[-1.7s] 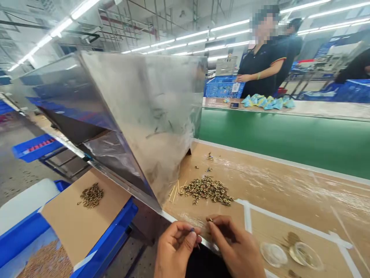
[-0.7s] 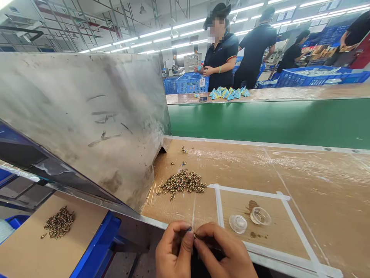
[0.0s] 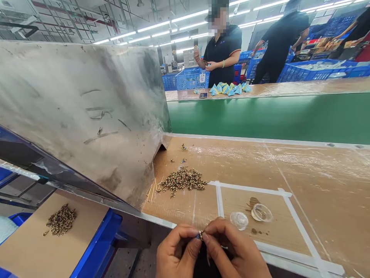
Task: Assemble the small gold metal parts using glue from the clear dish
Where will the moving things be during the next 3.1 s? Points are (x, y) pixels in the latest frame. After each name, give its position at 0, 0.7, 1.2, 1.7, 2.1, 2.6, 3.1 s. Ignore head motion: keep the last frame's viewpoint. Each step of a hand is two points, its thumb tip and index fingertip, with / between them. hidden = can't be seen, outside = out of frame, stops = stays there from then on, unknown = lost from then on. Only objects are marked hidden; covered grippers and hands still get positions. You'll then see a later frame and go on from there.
small blue-tipped metal part: (198, 236) (205, 247) (208, 247) (207, 251) (206, 252) (206, 253) (207, 256)
small gold metal cap: (201, 234) hidden hidden (212, 251) (212, 254) stops
left hand: (203, 239)/(200, 239) (203, 245)/(210, 250) (205, 251)/(212, 258) (208, 254)/(209, 254) (208, 257)/(206, 248) (208, 255)/(208, 257) (209, 256)/(208, 257)
right hand: (205, 234)/(205, 241) (215, 246)/(211, 260) (223, 248)/(217, 265) (226, 256)/(217, 249) (220, 250)/(214, 254) (215, 259)/(212, 269) (218, 262)/(212, 270)

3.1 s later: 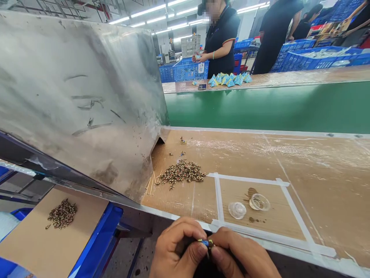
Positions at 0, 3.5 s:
left hand: (207, 244)/(206, 244) (211, 244)/(215, 243)

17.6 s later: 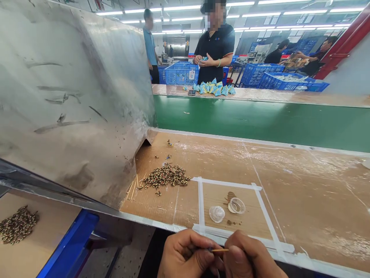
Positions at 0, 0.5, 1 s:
small blue-tipped metal part: (210, 249) (196, 243) (154, 234)
left hand: (215, 254)/(212, 249) (198, 249)/(196, 244) (156, 235)/(155, 236)

